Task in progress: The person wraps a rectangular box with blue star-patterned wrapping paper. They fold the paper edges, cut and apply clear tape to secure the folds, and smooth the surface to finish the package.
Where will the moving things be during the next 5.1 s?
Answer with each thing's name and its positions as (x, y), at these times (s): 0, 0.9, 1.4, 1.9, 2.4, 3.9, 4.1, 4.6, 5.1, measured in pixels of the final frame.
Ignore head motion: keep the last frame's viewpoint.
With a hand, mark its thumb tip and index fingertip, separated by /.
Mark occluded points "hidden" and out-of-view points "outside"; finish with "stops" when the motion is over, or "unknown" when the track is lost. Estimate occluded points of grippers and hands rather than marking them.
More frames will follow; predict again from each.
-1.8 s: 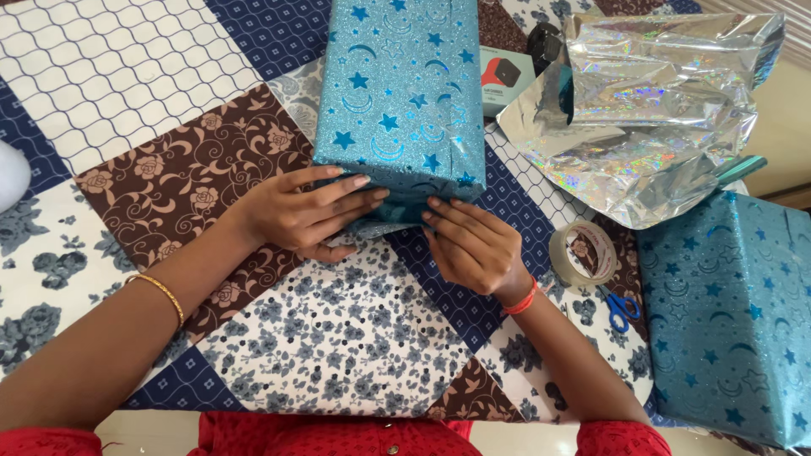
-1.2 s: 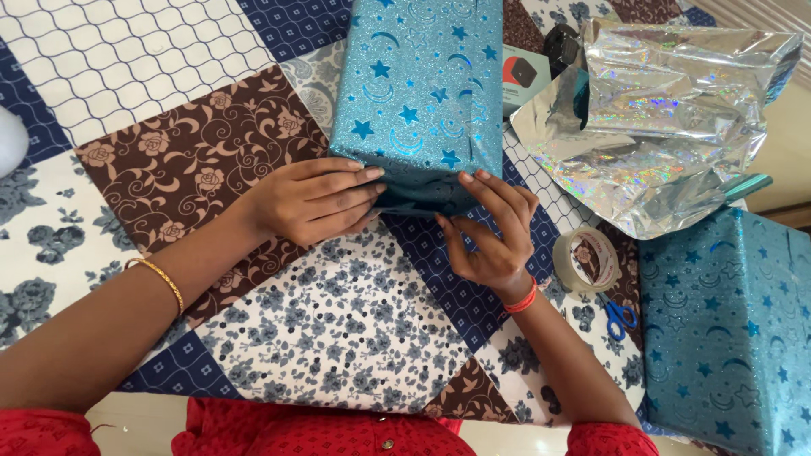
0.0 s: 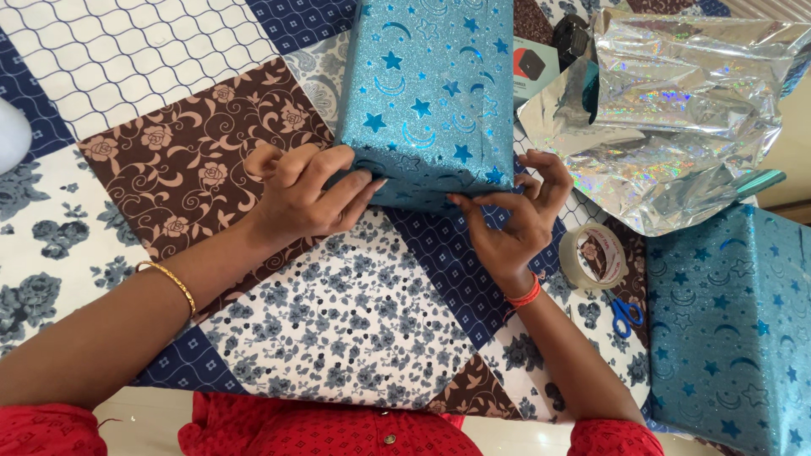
box in blue star-patterned wrapping paper: (428, 91) (429, 91) (429, 96) (426, 89) (410, 117) stops
roll of clear tape: (593, 256) (593, 256) (593, 256) (593, 256) (593, 256) (628, 259) (639, 259) (618, 302) (548, 292)
left hand: (376, 190)/(364, 177) (385, 186)/(390, 192) (374, 195)/(374, 181) (401, 207)/(435, 195) (394, 200)/(419, 181) (587, 288)/(612, 260) (604, 282)/(617, 272) (543, 327)/(576, 315) (479, 321)/(514, 317)
right hand: (453, 194)/(480, 201) (467, 190)/(487, 204) (470, 191)/(491, 211) (469, 192)/(489, 212) (762, 239)/(771, 250) (581, 347)/(589, 340) (595, 352)/(605, 335) (618, 333)/(611, 307) (573, 316)/(552, 299)

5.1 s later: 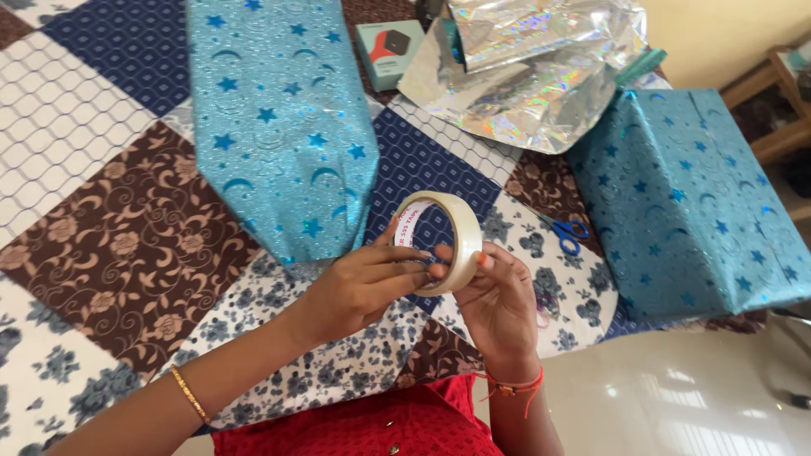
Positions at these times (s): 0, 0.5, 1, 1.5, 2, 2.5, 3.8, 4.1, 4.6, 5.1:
roll of clear tape: (435, 242) (420, 258) (429, 268) (423, 265) (431, 268) (410, 265) (394, 270) (398, 273) (407, 275) (417, 278)
left hand: (404, 291)/(430, 275) (397, 293)/(400, 281) (402, 293)/(399, 290) (401, 291)/(398, 292) (401, 289)/(400, 286) (443, 307)/(449, 275) (420, 287)/(412, 310) (421, 295)/(421, 313) (413, 333)/(418, 317) (433, 308)/(421, 263)
right hand: (487, 255)/(464, 246) (473, 259)/(445, 256) (474, 261)/(454, 292) (480, 265)/(443, 286) (484, 255)/(460, 293) (472, 257)/(417, 262) (443, 246)/(445, 250) (455, 244)/(451, 245) (485, 210)/(472, 216) (481, 209)/(467, 217)

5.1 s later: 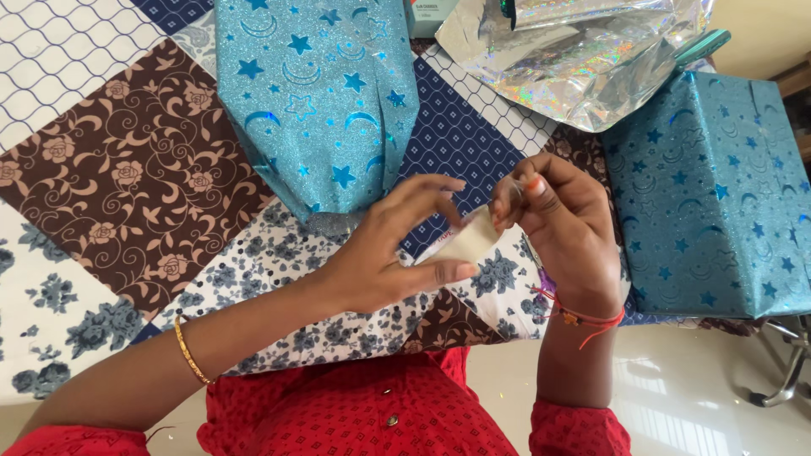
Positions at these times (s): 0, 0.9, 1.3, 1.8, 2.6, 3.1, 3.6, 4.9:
roll of clear tape: (461, 243) (438, 286) (428, 313) (421, 325) (426, 298) (437, 274) (434, 272) (431, 278)
purple-handled scissors: (546, 281) (546, 281) (546, 281) (546, 281) (546, 281) (540, 270) (532, 241) (490, 261)
strip of clear tape: hidden (485, 214) (481, 227) (478, 238) (465, 226) (452, 193) (456, 188) (464, 200)
left hand: (470, 277)/(456, 228) (459, 333)/(476, 199) (442, 362)/(483, 200) (409, 383)/(496, 204) (418, 356)/(480, 189) (451, 330)/(451, 160) (445, 337)/(450, 165) (435, 352)/(462, 174)
right hand: (539, 178)/(518, 185) (523, 178)/(510, 190) (519, 183)/(508, 194) (515, 202)/(503, 213) (578, 260)/(575, 250) (543, 297)/(558, 290) (531, 250)/(540, 249) (507, 303)/(523, 273)

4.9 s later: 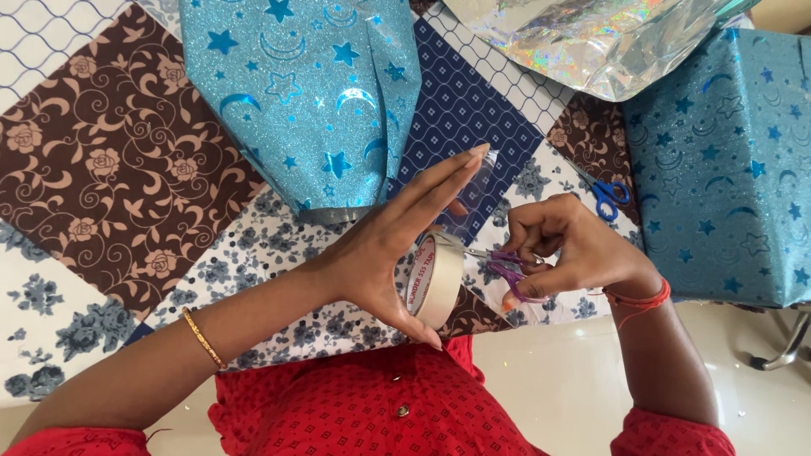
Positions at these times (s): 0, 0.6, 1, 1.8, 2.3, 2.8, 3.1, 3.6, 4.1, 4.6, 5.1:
purple-handled scissors: (499, 261) (499, 256) (536, 262) (514, 258) (497, 254) (497, 256) (499, 258) (521, 271) (567, 254) (580, 234) (587, 244)
strip of clear tape: (471, 193) (468, 189) (460, 182) (469, 193) (472, 195) (472, 196) (472, 196) (470, 195) (467, 174) (475, 179) (482, 186)
left hand: (438, 355)/(470, 164) (435, 353)/(466, 159) (434, 348)/(457, 154) (428, 353)/(466, 164) (429, 356)/(467, 167) (429, 357)/(469, 168) (430, 355)/(470, 173) (431, 349)/(463, 162) (435, 340)/(458, 152) (438, 346)/(458, 163) (439, 348)/(472, 162)
right hand: (515, 299)/(532, 267) (523, 274)/(535, 262) (564, 280)/(576, 267) (536, 299)/(542, 259) (517, 292)/(523, 256) (519, 282)/(522, 260) (518, 279)/(524, 264) (546, 290)/(550, 278) (568, 260)/(567, 259) (604, 247)/(602, 241) (473, 238)/(476, 193)

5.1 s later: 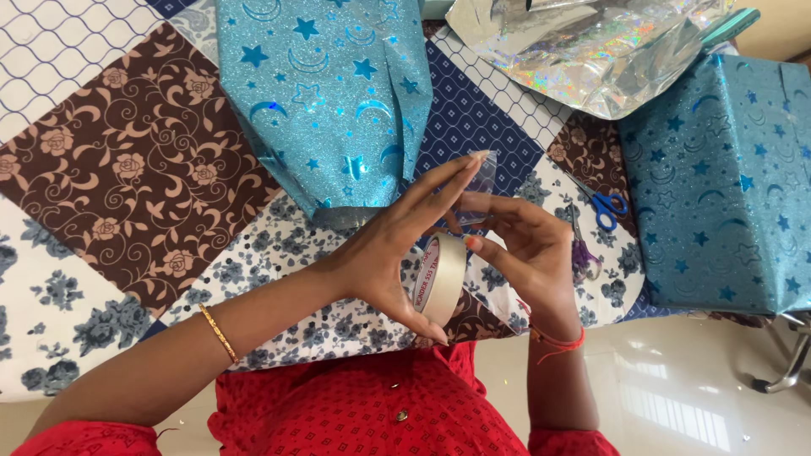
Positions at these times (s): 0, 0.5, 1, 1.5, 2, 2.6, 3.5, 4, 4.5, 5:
roll of clear tape: (438, 280) (441, 278) (439, 279) (490, 250) (519, 179) (526, 194) stops
strip of clear tape: (478, 187) (474, 186) (499, 211) (616, 209) (663, 207) (535, 174) (501, 150) (492, 183) (493, 224) (486, 217)
left hand: (439, 344)/(468, 164) (442, 346)/(466, 162) (441, 343)/(480, 188) (514, 297)/(506, 182) (551, 230)/(582, 144) (504, 198)/(499, 136) (475, 217)/(461, 116) (471, 242)/(491, 115) (458, 269)/(529, 163) (442, 251)/(530, 148)
right hand: (470, 238)/(472, 196) (479, 235)/(489, 217) (530, 226)/(548, 215) (645, 218)/(666, 221) (682, 207)/(705, 214) (568, 153)/(633, 165) (520, 97)/(588, 129) (515, 119)/(587, 137) (520, 156)/(582, 153) (512, 154)/(585, 139)

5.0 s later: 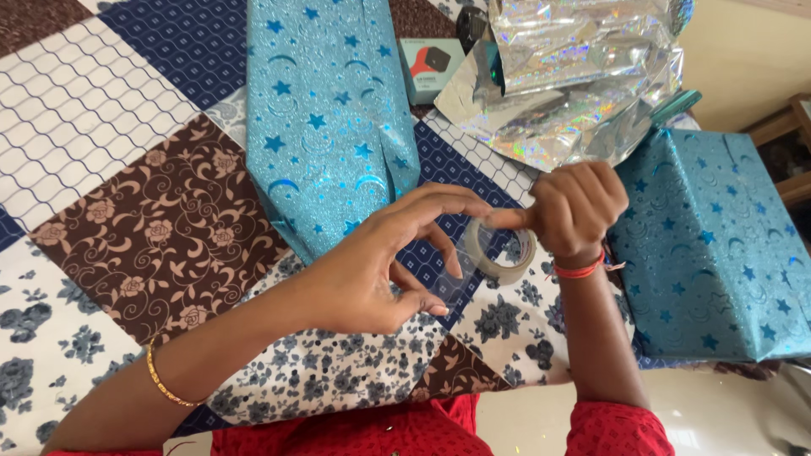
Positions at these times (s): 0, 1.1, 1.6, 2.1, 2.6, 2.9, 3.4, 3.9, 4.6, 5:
purple-handled scissors: hidden (560, 299) (538, 326) (521, 319) (512, 306) (519, 307) (515, 304) (513, 305) (507, 310) (506, 308)
strip of clear tape: (464, 263) (487, 230) (507, 222) (505, 223) (500, 224) (500, 218) (497, 218) (502, 216) (502, 228) (502, 227)
left hand: (426, 294)/(490, 205) (481, 273)/(487, 195) (501, 279)/(503, 177) (498, 278)/(499, 171) (496, 277)/(496, 169) (491, 275)/(496, 165) (491, 270)/(496, 166) (495, 267)/(498, 162) (485, 280)/(505, 175) (481, 277)/(505, 176)
right hand: (484, 209)/(543, 195) (558, 318)/(576, 310) (548, 337)/(576, 328) (544, 358)/(517, 328) (541, 350)/(514, 327) (550, 356)/(517, 327) (543, 355)/(521, 323) (542, 355)/(513, 323) (506, 351)/(532, 332) (504, 350)/(535, 333)

